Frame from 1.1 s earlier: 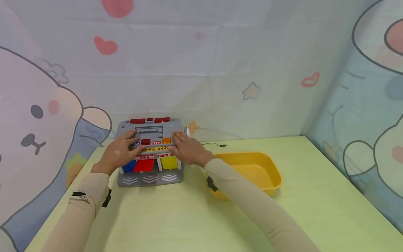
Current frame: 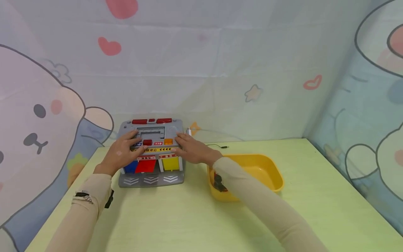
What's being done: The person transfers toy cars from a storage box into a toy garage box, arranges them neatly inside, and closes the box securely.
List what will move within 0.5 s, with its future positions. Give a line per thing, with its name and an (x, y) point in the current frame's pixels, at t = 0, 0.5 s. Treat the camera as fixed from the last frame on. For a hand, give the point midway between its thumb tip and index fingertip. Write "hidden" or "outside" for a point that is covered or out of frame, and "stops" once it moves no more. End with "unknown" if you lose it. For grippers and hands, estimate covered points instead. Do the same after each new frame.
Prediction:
right hand: (174, 143) (188, 143)

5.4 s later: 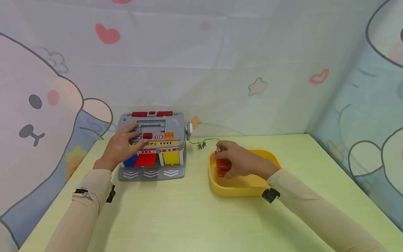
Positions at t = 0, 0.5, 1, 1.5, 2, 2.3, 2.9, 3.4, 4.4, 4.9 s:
red toy fire truck: (223, 164) (212, 167) (198, 170) (192, 175) (181, 181) (177, 182) (172, 183) (165, 183) (158, 182) (153, 183)
right hand: (218, 167) (207, 170) (194, 173) (188, 177) (177, 183) (174, 184) (168, 184) (161, 185) (155, 183) (151, 184)

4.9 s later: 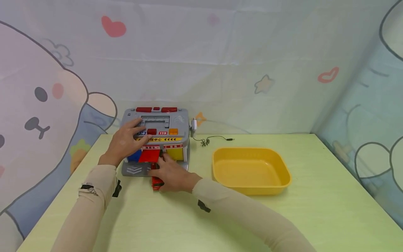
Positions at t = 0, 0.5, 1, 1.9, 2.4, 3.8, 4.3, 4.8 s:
red toy fire truck: (157, 179) (154, 178) (152, 177) (150, 173) (149, 171) (149, 169) hidden hidden
right hand: (155, 180) (152, 178) (151, 175) (149, 169) (151, 164) (152, 164) (153, 165) (155, 169)

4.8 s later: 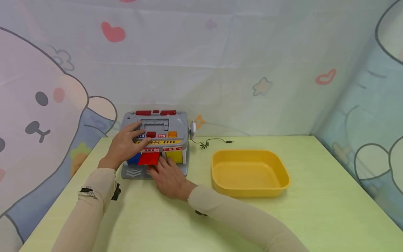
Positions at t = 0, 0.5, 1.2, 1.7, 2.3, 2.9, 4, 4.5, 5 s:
right hand: (155, 171) (154, 172) (159, 168) (160, 167) (161, 167) (161, 168) (150, 167) (145, 176) (148, 177)

